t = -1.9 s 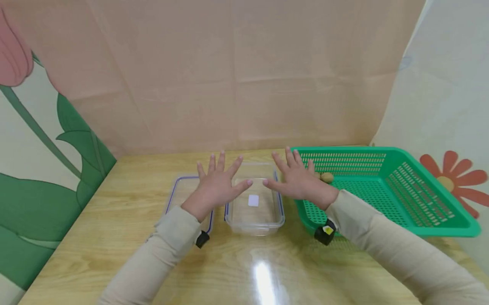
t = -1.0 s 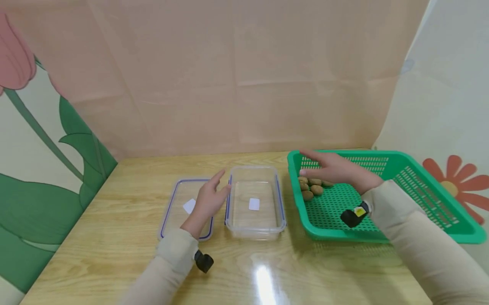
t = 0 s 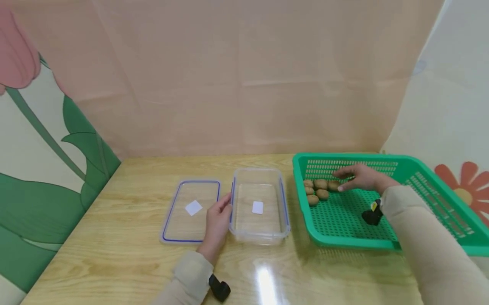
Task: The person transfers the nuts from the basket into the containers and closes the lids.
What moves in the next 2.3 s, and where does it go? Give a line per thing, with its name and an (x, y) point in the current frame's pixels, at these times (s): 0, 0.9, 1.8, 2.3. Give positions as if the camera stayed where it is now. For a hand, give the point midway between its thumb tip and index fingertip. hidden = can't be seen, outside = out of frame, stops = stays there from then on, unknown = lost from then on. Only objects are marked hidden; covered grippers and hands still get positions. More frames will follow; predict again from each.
brown walnut: (334, 186) (334, 188) (334, 172) (323, 159)

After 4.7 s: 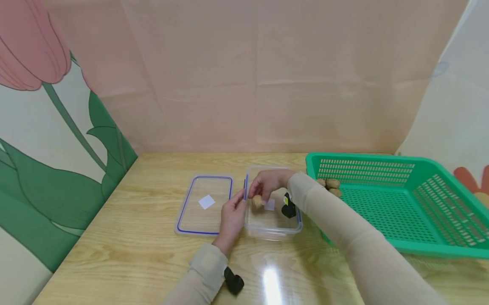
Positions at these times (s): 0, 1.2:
right hand: (266, 202) (274, 179)

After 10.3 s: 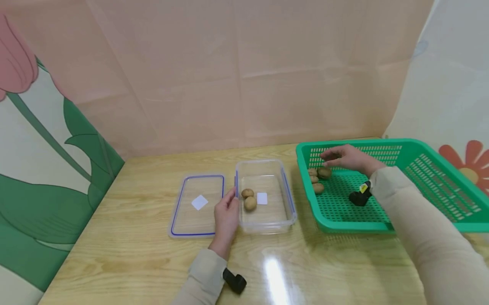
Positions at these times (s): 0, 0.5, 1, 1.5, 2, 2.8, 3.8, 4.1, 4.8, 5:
brown walnut: (324, 173) (324, 173) (325, 175) (324, 175) (324, 168) (315, 151) (285, 145) (273, 152) (253, 169) (251, 176)
right hand: (331, 161) (334, 167) (333, 173) (329, 176) (330, 167) (322, 151) (292, 146) (280, 153) (259, 170) (257, 178)

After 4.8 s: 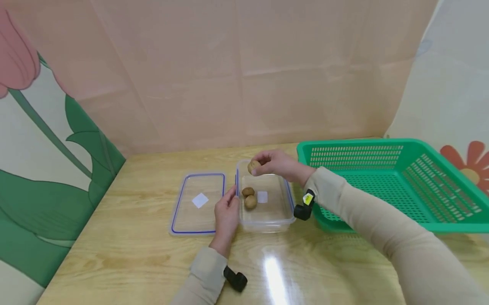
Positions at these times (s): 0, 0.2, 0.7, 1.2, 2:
brown walnut: (254, 168) (252, 175) (248, 188) stops
right hand: (260, 169) (258, 177) (256, 189) (255, 189) (277, 155)

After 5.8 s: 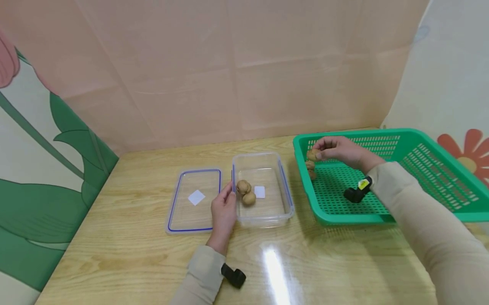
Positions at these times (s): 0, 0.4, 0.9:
brown walnut: (314, 155) (304, 148) (282, 148)
right hand: (324, 155) (313, 148) (294, 148)

